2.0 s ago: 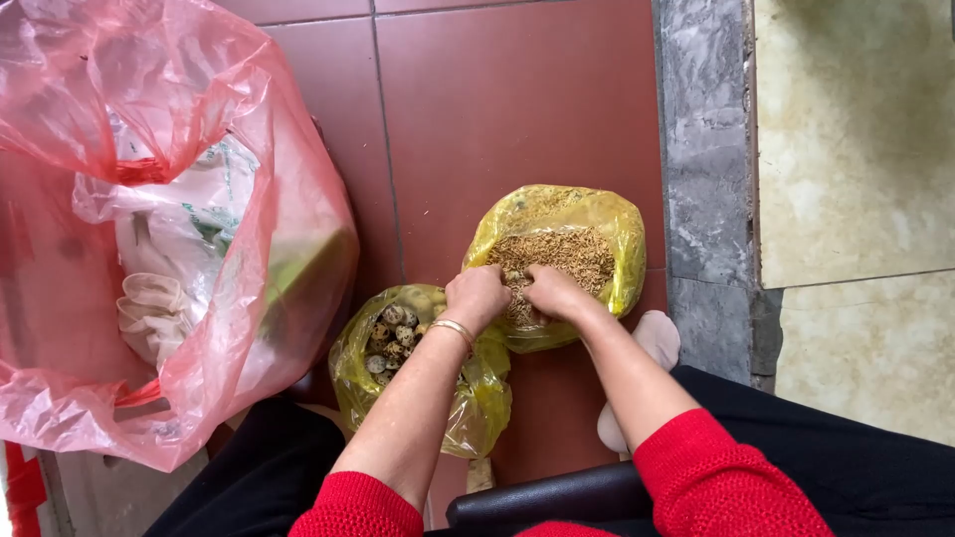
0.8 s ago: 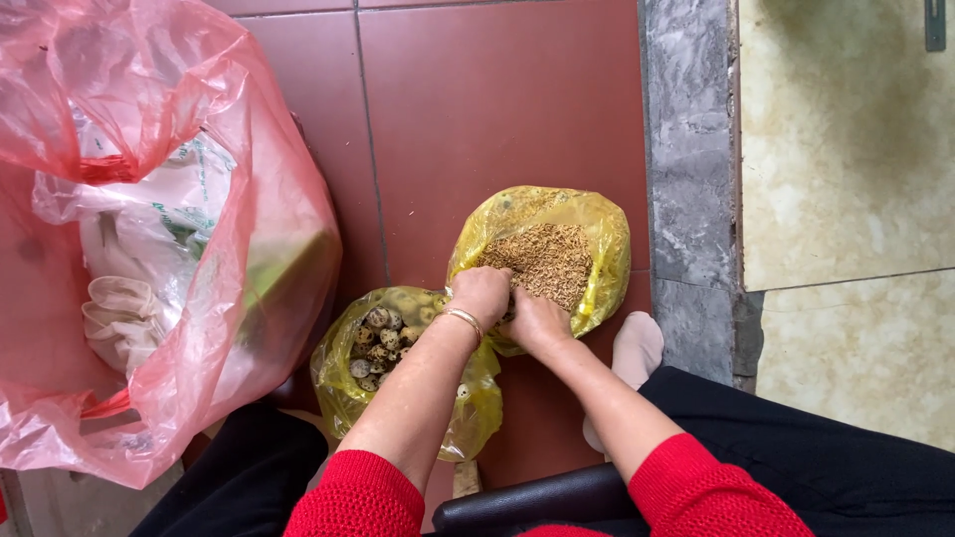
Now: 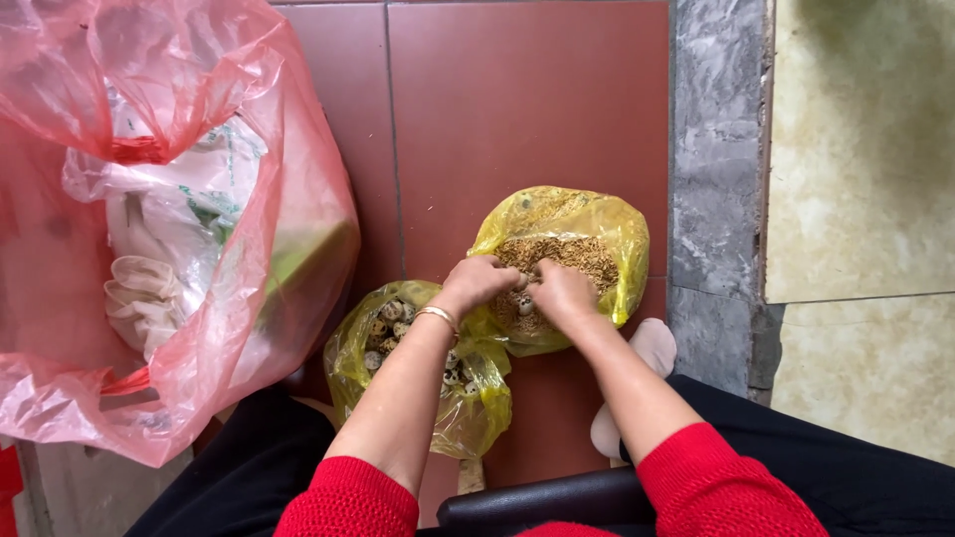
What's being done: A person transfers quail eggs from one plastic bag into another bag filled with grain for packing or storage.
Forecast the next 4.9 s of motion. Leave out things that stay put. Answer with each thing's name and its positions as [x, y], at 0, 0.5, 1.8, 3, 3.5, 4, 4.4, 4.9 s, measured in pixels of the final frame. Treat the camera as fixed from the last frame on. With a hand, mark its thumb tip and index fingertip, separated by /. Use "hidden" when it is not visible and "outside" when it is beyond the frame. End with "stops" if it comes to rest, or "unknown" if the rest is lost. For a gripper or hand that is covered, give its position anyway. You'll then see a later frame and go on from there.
handful of speckled quail eggs: hidden [489, 283] [433, 294] [430, 359] [410, 363] [394, 364] hidden hidden
handful of speckled quail eggs: hidden [559, 262] [520, 299] [515, 283] [521, 288] [411, 364] hidden hidden
left hand: [526, 278]/[510, 281] [504, 272]/[501, 272] [450, 258]/[443, 265] [449, 326]/[442, 335] [423, 337]/[416, 347] [390, 339]/[393, 334] [377, 338]/[386, 335] [382, 361]/[386, 341]
right hand: [528, 289]/[535, 280] [545, 283]/[543, 263] [522, 316]/[519, 300] [513, 292]/[523, 282] [507, 301]/[513, 282] [397, 392]/[391, 366] [397, 344]/[386, 336] [445, 322]/[443, 304]

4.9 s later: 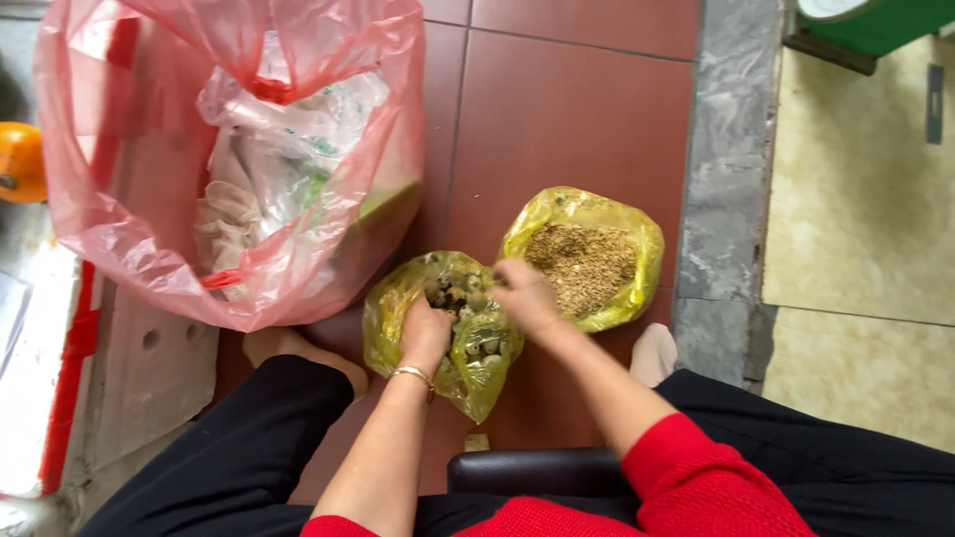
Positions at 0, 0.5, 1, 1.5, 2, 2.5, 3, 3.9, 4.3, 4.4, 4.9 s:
left hand: [437, 312]/[437, 301] [482, 284]/[471, 279] [564, 333]/[559, 340] [579, 328]/[589, 332] [571, 293]/[561, 283] [551, 315]/[553, 317] [558, 272]/[555, 264] [570, 268]/[563, 263] [555, 295]/[554, 295] [549, 297]/[549, 304] [551, 303]/[550, 312]
right hand: [490, 294]/[490, 279] [586, 337]/[586, 336] [603, 335]/[598, 320] [580, 323]/[591, 323] [588, 293]/[591, 287] [589, 301]/[588, 287] [563, 299]/[566, 283] [578, 310]/[582, 304] [581, 311]/[583, 289] [581, 305]/[582, 304] [561, 297]/[572, 296]

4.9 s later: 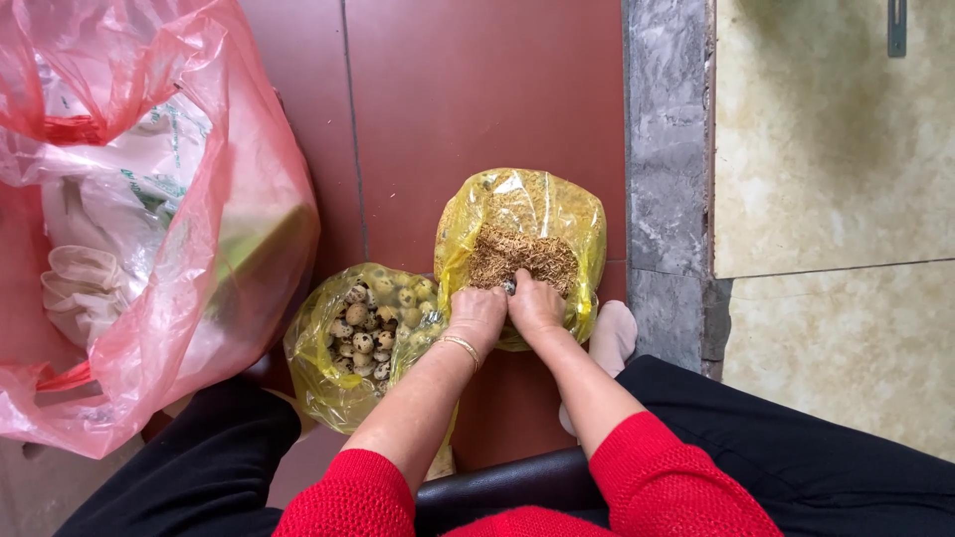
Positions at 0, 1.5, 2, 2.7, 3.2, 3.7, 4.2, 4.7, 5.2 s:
handful of speckled quail eggs: [510, 286] [539, 311] [492, 342] [351, 322] [340, 361] hidden hidden hidden hidden
handful of speckled quail eggs: hidden [486, 303] [387, 330] [340, 339] [339, 334] hidden hidden hidden hidden
left hand: [493, 297]/[495, 305] [511, 274]/[513, 269] [415, 293]/[416, 292] [337, 347]/[338, 324] [344, 346]/[340, 328] [367, 337]/[355, 321] [526, 318]/[535, 310] [514, 296]/[519, 290] [508, 291]/[507, 281]
right hand: [500, 293]/[513, 287] [527, 305]/[525, 283] [479, 312]/[470, 294] [359, 328]/[364, 300] [352, 350]/[357, 296] [515, 286]/[511, 264] [562, 305]/[579, 282] [547, 298]/[562, 283] [560, 297]/[568, 281]

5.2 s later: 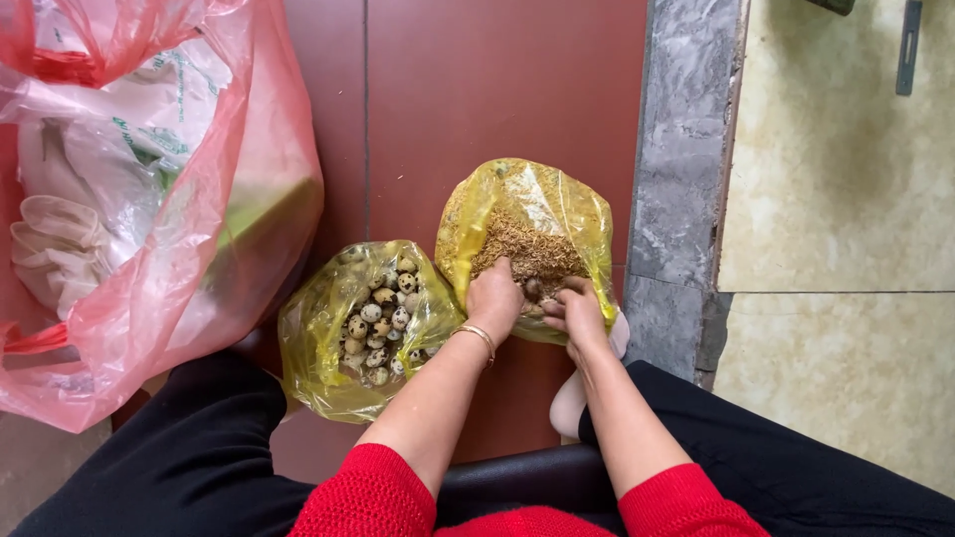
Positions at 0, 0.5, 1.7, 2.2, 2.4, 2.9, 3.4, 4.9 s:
left hand: [510, 287]/[509, 277] [519, 299]/[516, 277] [522, 300]/[508, 282] [525, 293]/[519, 264] [523, 281]/[523, 269] [531, 256]/[526, 268] [545, 259]/[543, 270] [523, 274]/[529, 264]
right hand: [560, 297]/[567, 281] [531, 282]/[543, 277] [525, 290]/[529, 278] [522, 301]/[524, 280] [525, 305]/[527, 279] [535, 260]/[531, 269] [530, 291]/[532, 280] [581, 288]/[596, 284]

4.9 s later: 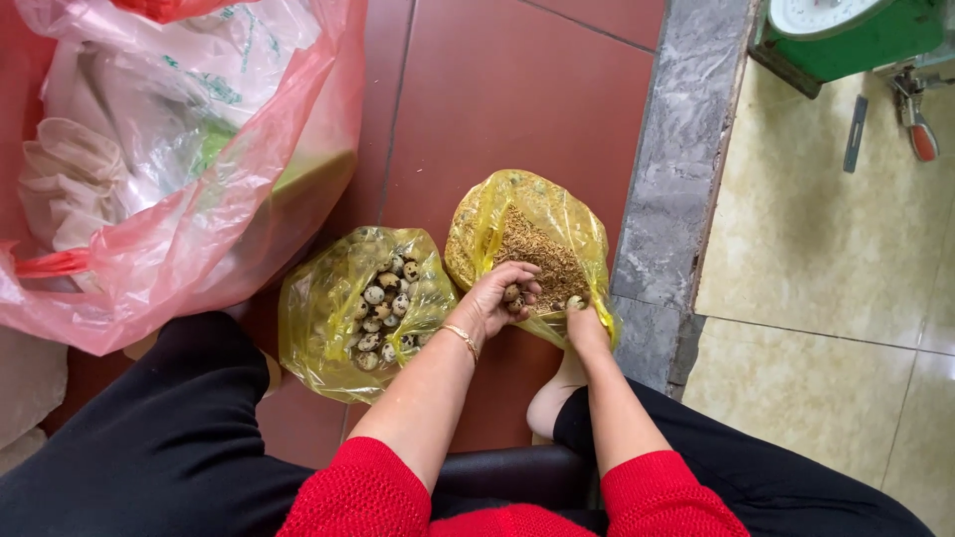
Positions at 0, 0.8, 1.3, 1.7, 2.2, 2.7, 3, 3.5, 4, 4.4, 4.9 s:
handful of speckled quail eggs: [515, 297] [494, 294] [452, 308] [382, 306] [365, 327] [377, 327] hidden hidden hidden hidden hidden
handful of speckled quail eggs: [576, 304] [565, 303] [557, 302] [459, 312] [383, 323] hidden hidden hidden hidden hidden hidden
left hand: [531, 276]/[536, 268] [511, 275]/[524, 268] [455, 286]/[480, 265] [386, 280]/[394, 287] [357, 315]/[356, 321] [359, 307]/[371, 312] [371, 323]/[342, 326] [444, 333]/[436, 294] [537, 314]/[544, 299] [515, 315]/[513, 323] [514, 289]/[517, 286]
right hand: [572, 301]/[584, 300] [556, 321]/[559, 306] [540, 311]/[560, 299] [445, 301]/[444, 278] [360, 312]/[364, 288] [372, 322]/[383, 284] [522, 277]/[522, 262] [522, 311]/[531, 300] [555, 307]/[571, 290] [550, 296]/[548, 284] [513, 296]/[529, 288]

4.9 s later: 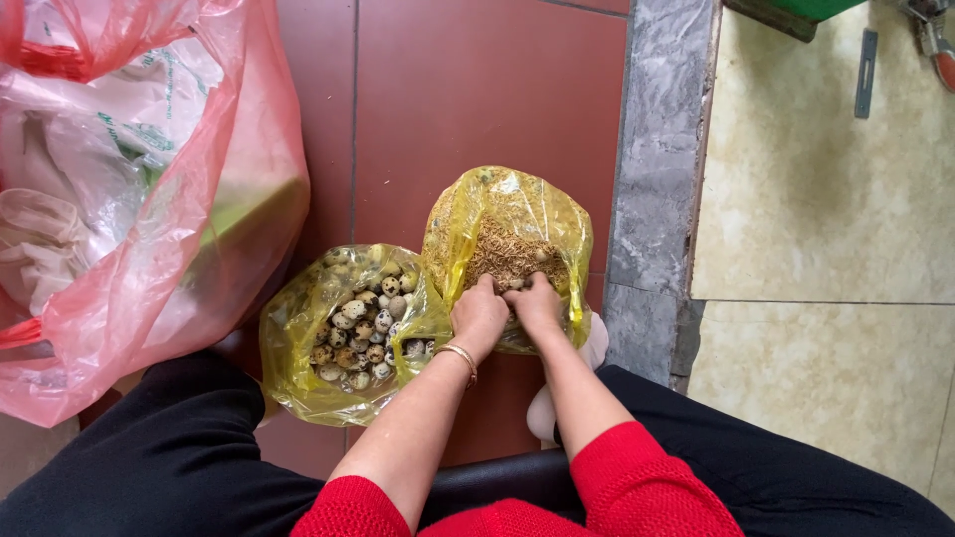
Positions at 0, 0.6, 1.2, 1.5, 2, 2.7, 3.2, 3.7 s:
handful of speckled quail eggs: hidden hidden hidden hidden [542, 259] [567, 287] [572, 291] [511, 286]
handful of speckled quail eggs: hidden hidden hidden hidden hidden hidden [535, 298] [421, 304]
left hand: [492, 296]/[497, 292] [509, 305]/[509, 302] [522, 306]/[523, 308] [539, 314]/[525, 300] [523, 280]/[522, 278] [529, 308]/[531, 313] [539, 308]/[524, 297] [421, 293]/[436, 277]
right hand: [499, 300]/[517, 288] [508, 287]/[527, 287] [549, 266]/[552, 262] [559, 264]/[565, 258] [529, 271]/[546, 256] [572, 280]/[564, 265] [573, 270]/[565, 256] [522, 266]/[498, 248]

